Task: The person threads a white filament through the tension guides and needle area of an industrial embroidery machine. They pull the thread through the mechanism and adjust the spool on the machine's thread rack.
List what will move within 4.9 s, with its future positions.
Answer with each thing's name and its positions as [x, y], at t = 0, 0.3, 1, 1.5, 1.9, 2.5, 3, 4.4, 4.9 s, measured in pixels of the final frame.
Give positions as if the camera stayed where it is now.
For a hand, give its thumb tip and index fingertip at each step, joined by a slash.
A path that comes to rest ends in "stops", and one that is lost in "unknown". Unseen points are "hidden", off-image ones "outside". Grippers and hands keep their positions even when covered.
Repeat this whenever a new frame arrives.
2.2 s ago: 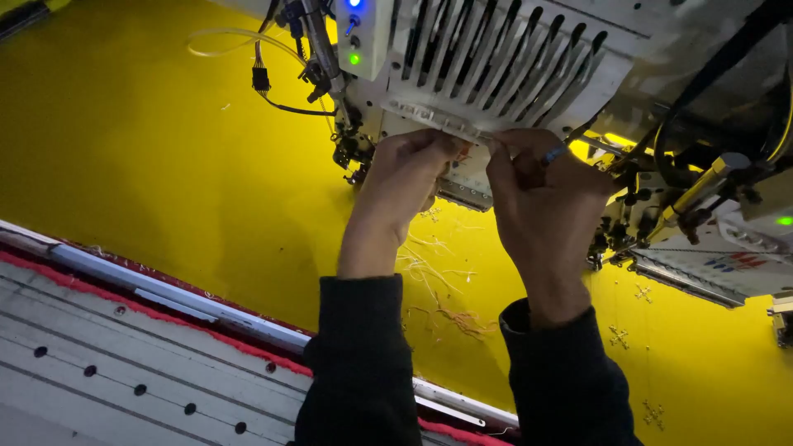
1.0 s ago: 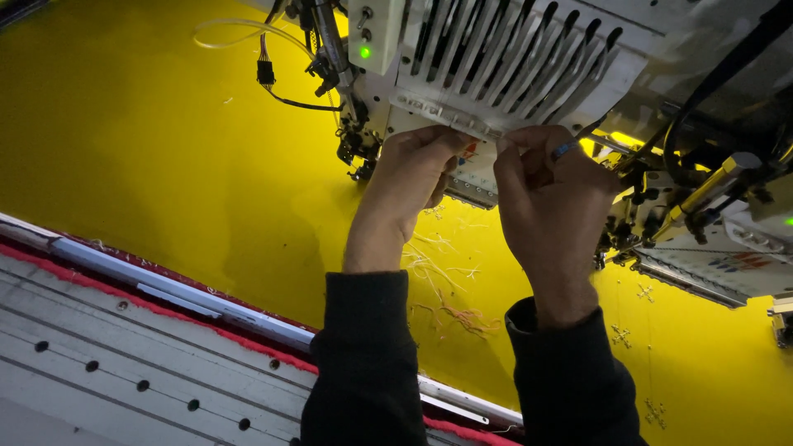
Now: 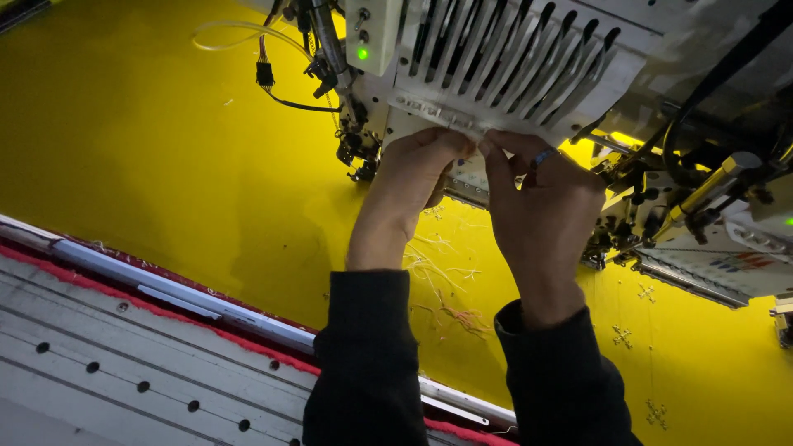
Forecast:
white embroidery thread: [478, 144] [448, 198] [455, 205] [454, 205] [452, 209] [450, 221] [448, 225] [433, 224] [443, 219]
left hand: [467, 146]/[448, 163] [452, 206]/[444, 215] [445, 200]/[444, 209] [443, 204]/[440, 217] [441, 200]/[446, 209] [446, 192]/[450, 199] [445, 200]/[446, 208] [432, 229]/[428, 231] [437, 213]/[433, 209]
right hand: [491, 144]/[493, 141] [458, 191]/[452, 193] [481, 191]/[484, 192] [471, 202]/[468, 199] [471, 199]/[465, 198] [474, 199]/[471, 197] [467, 203]/[466, 206] [440, 235]/[439, 245] [449, 228]/[450, 226]

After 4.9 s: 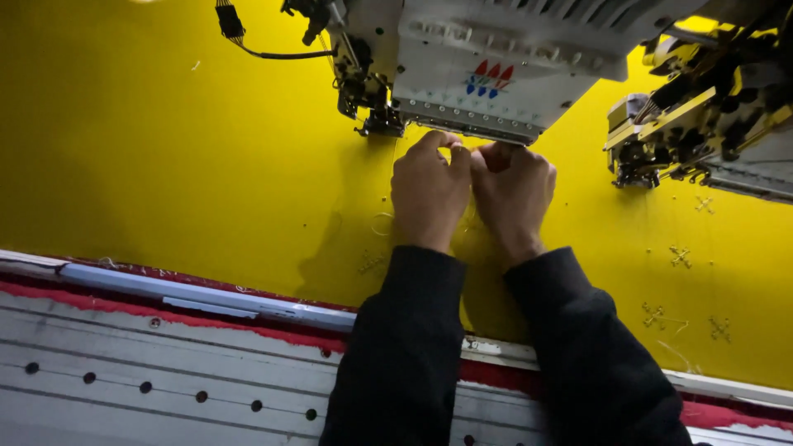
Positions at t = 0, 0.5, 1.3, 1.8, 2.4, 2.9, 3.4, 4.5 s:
white embroidery thread: [466, 149] [468, 142] [468, 140] [471, 145] [462, 160] [469, 155] [470, 169] [460, 169]
left hand: [460, 144]/[453, 140] [460, 138]/[458, 134] [461, 139]/[457, 132] [466, 144]/[465, 140] [459, 146]/[466, 137] [461, 145]/[455, 135] [476, 186]/[481, 188] [462, 196]/[461, 229]
right hand: [474, 158]/[474, 155] [471, 151]/[475, 153] [472, 152]/[474, 149] [471, 153]/[478, 146] [470, 152]/[472, 145] [478, 168]/[466, 156] [477, 164]/[466, 156] [483, 167]/[456, 170]

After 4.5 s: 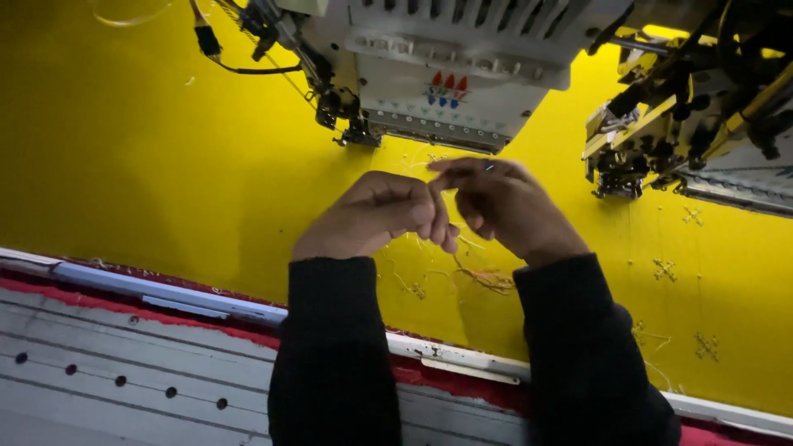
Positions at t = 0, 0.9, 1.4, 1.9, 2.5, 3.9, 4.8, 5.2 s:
white embroidery thread: [434, 183] [423, 176] [439, 194] [468, 109] [485, 24] outside [462, 63] [440, 76]
left hand: [427, 209]/[424, 241] [415, 150]/[412, 180] [429, 174]/[438, 190] [466, 73]/[469, 69] [500, 15]/[486, 41] outside outside/[463, 116] [409, 81]/[395, 147]
right hand: [464, 181]/[437, 183] [439, 198]/[429, 182] [450, 247]/[451, 228] [501, 233]/[491, 180] [530, 222]/[516, 164] [505, 64]/[484, 67] [499, 63]/[486, 10] [497, 89]/[480, 77]

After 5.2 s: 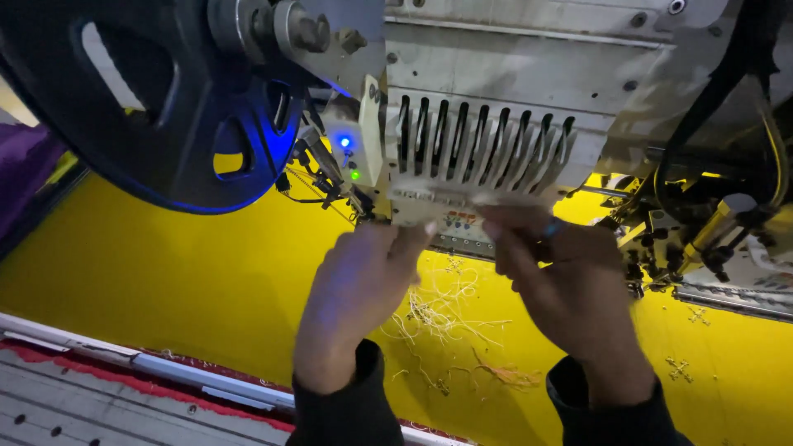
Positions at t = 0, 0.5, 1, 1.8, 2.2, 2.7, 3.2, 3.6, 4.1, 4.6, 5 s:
white embroidery thread: [454, 218] [482, 209] [458, 234] [453, 261] [459, 245] [470, 221] [473, 216] [472, 217] [470, 214] [467, 200] [454, 194]
left hand: [431, 221]/[420, 263] [479, 200]/[469, 207] [435, 241]/[427, 255] [449, 250]/[443, 285] [459, 243]/[457, 243] [457, 226]/[468, 225] [463, 223]/[467, 210] [463, 225]/[466, 214] [471, 222]/[481, 216] [465, 203]/[470, 206] [458, 203]/[456, 210]
right hand: [495, 233]/[483, 221] [502, 231]/[494, 218] [496, 233]/[490, 221] [475, 269]/[447, 205] [467, 250]/[470, 244] [484, 220]/[491, 222] [484, 216]/[493, 227] [483, 217]/[493, 228] [477, 219]/[489, 240] [498, 234]/[474, 205] [498, 247]/[466, 201]

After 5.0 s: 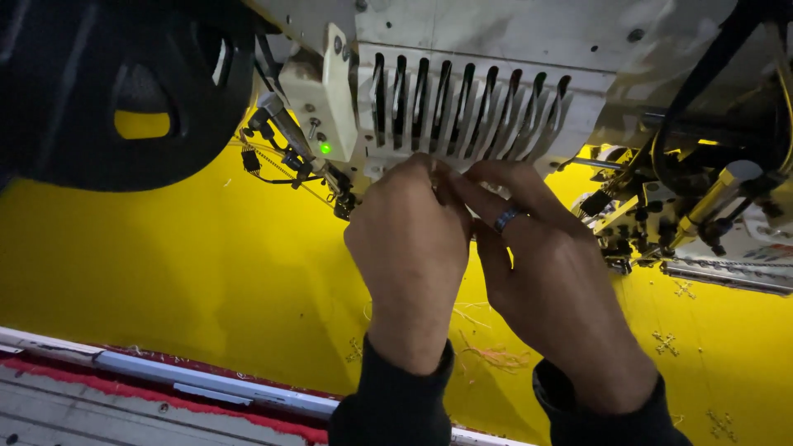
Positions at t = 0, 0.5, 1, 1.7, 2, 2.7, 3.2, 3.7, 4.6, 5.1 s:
white embroidery thread: [437, 168] [444, 180] [428, 217] [438, 229] [428, 204] [434, 213] [440, 196] [443, 214] [472, 198] [431, 231]
left hand: [442, 179]/[440, 187] [426, 191]/[433, 190] [411, 226]/[412, 239] [446, 213]/[404, 266] [435, 182]/[435, 222] [435, 194]/[442, 220] [427, 200]/[438, 228] [421, 237]/[436, 239] [450, 213]/[471, 237] [428, 219]/[413, 247]
right hand: [486, 225]/[450, 175] [483, 240]/[457, 182] [464, 226]/[443, 203] [426, 327]/[417, 344] [421, 344]/[404, 354] [410, 345]/[393, 353] [466, 198]/[443, 187] [453, 204]/[444, 202] [486, 203]/[476, 207] [441, 254]/[434, 248]

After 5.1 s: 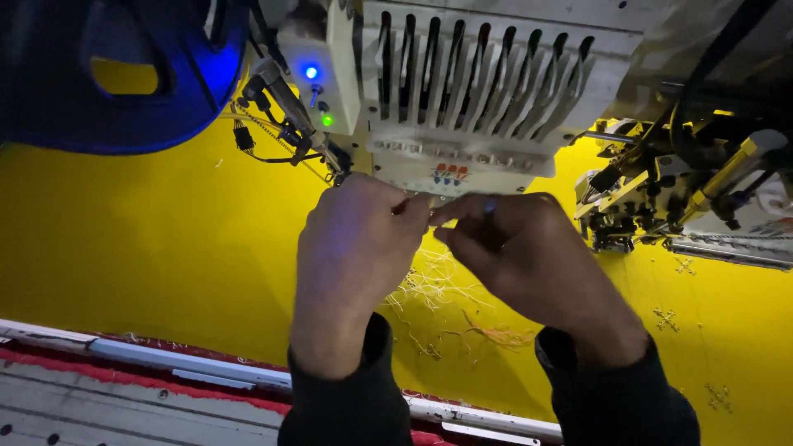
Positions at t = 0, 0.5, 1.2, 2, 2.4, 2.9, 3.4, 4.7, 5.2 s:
white embroidery thread: [432, 213] [445, 189] [471, 128] [477, 107] [466, 112] [454, 172] [441, 216] [461, 164] [451, 213]
left hand: [429, 200]/[413, 229] [448, 191]/[443, 195] [453, 109]/[463, 65] [470, 99]/[465, 74] [457, 120]/[447, 127] [430, 191]/[446, 206] [438, 211]/[434, 250] [447, 171]/[458, 186] [454, 215]/[438, 245]
right hand: [443, 237]/[435, 230] [447, 197]/[451, 186] [488, 122]/[485, 121] [477, 115]/[478, 103] [475, 121]/[482, 103] [487, 176]/[473, 169] [469, 225]/[419, 164] [471, 160]/[480, 155] [464, 212]/[457, 210]

